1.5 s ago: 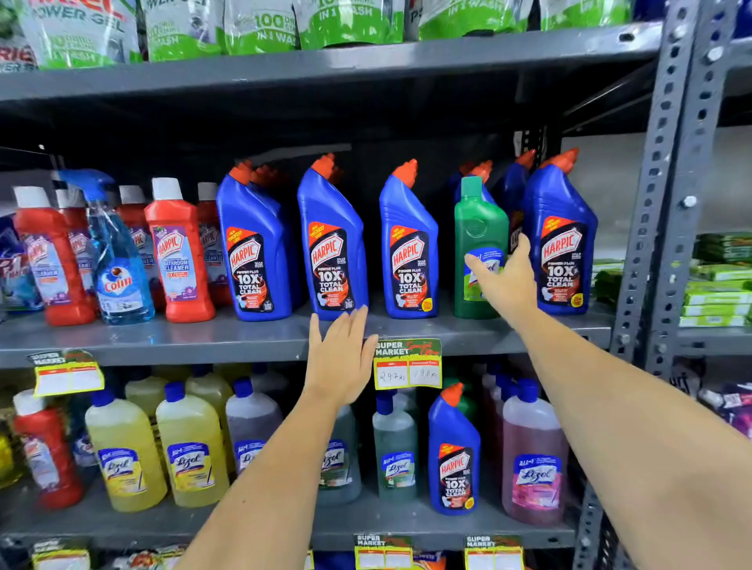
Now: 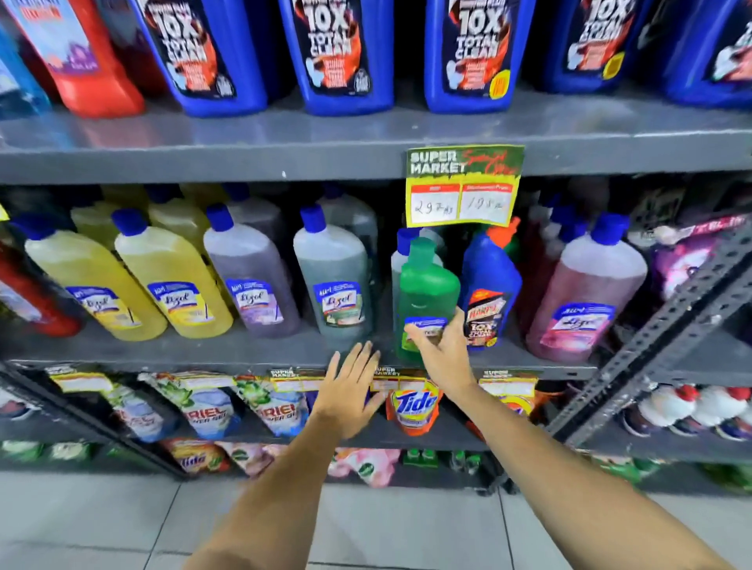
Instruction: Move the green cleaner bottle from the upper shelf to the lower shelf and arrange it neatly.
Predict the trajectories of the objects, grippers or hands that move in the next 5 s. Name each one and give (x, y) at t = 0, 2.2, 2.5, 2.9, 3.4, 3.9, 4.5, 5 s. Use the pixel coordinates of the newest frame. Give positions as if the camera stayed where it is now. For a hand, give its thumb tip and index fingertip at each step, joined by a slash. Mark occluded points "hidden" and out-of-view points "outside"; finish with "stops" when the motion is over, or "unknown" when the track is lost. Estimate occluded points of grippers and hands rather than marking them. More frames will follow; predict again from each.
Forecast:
blue Harpic cleaner bottle: (488, 288) outside outside outside outside outside outside outside
left hand: (386, 386)/(373, 357) (451, 131)/(440, 84) (459, 140)/(425, 119) (459, 143)/(429, 116) (454, 147)/(429, 114) (451, 147)/(427, 117) (447, 143)/(426, 117) (376, 341)/(370, 313)
right hand: (408, 330)/(435, 307) (648, 216)/outside outside outside (551, 58)/outside (559, 55)/outside (570, 42)/outside (436, 302)/(471, 265)

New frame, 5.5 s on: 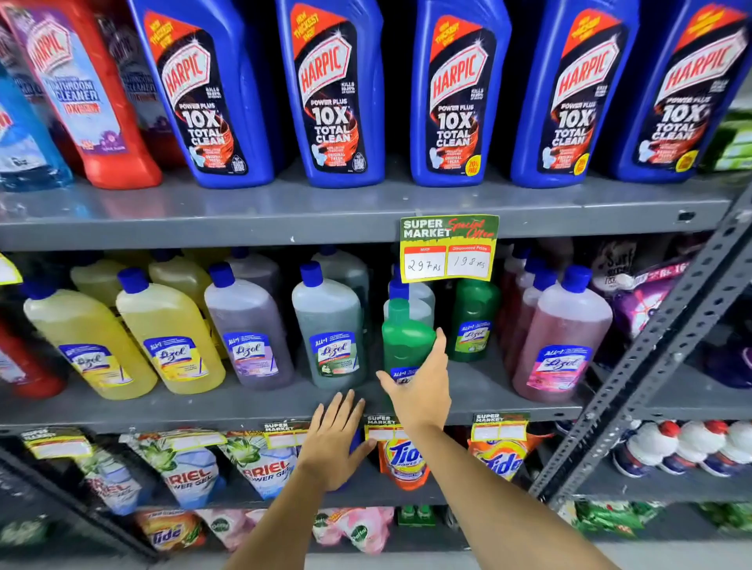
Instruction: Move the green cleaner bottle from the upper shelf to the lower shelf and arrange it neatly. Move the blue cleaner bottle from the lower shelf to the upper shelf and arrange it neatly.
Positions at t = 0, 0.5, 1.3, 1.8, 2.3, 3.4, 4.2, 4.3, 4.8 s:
green Lizol cleaner bottle: (408, 349) (466, 342) (479, 337) (478, 339) (478, 339) hidden hidden hidden hidden
blue Colin spray bottle: (20, 129) (20, 129) (20, 129) (20, 129) (20, 129) (20, 129) outside outside outside
left hand: (370, 435)/(355, 416) (373, 434)/(359, 407) (373, 436)/(358, 406) (376, 434)/(359, 400) (177, 353)/(149, 303) outside outside outside outside
right hand: (379, 372)/(438, 330) (433, 366)/(482, 336) (446, 376)/(493, 354) (444, 380)/(510, 359) (222, 282)/(223, 204) outside outside/(0, 85) outside outside

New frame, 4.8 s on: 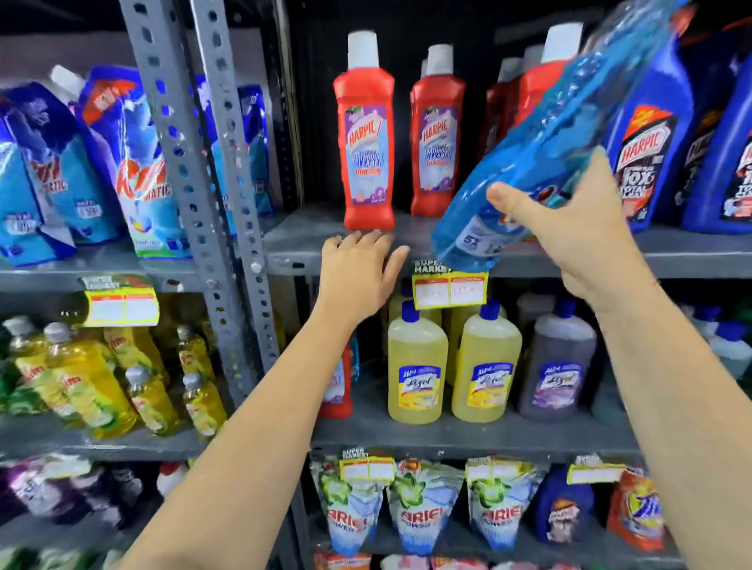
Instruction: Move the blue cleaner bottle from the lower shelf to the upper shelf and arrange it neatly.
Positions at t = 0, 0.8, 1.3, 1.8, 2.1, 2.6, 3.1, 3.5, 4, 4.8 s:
blue Colin spray bottle: (550, 143) (441, 385) (435, 379) (428, 379) stops
red Harpic bathroom cleaner bottle: (337, 378) (337, 378) (337, 378) (337, 378) (337, 378) (326, 360) (431, 149) (463, 137) (453, 142) (445, 142)
left hand: (399, 247)/(383, 253) (374, 451)/(363, 416) (376, 462)/(364, 422) (376, 462)/(362, 422) (376, 461)/(361, 420) (373, 463)/(360, 421) (363, 352)/(356, 311) (368, 277)/(354, 242) stops
right hand: (485, 185)/(539, 149) (415, 416)/(448, 390) (416, 422)/(448, 379) (421, 409)/(463, 376) (345, 378)/(360, 347) (323, 371)/(336, 351) (411, 179)/(436, 141) (455, 144)/(470, 117) (432, 226)/(453, 180) (429, 224)/(448, 179)

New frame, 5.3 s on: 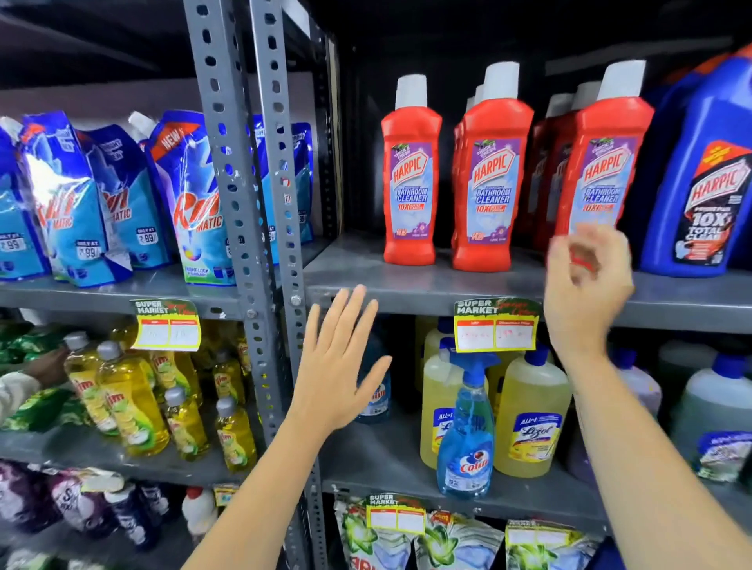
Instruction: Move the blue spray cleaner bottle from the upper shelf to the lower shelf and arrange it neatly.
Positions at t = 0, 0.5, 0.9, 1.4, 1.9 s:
blue Colin spray bottle: (468, 431) (468, 431) (448, 424) (368, 405) (364, 400)
left hand: (385, 351)/(370, 300) (316, 354)/(287, 319) stops
right hand: (560, 242)/(573, 229) (463, 451)/(482, 421) (443, 454)/(464, 425) (361, 433)/(391, 409) (362, 442)/(381, 416)

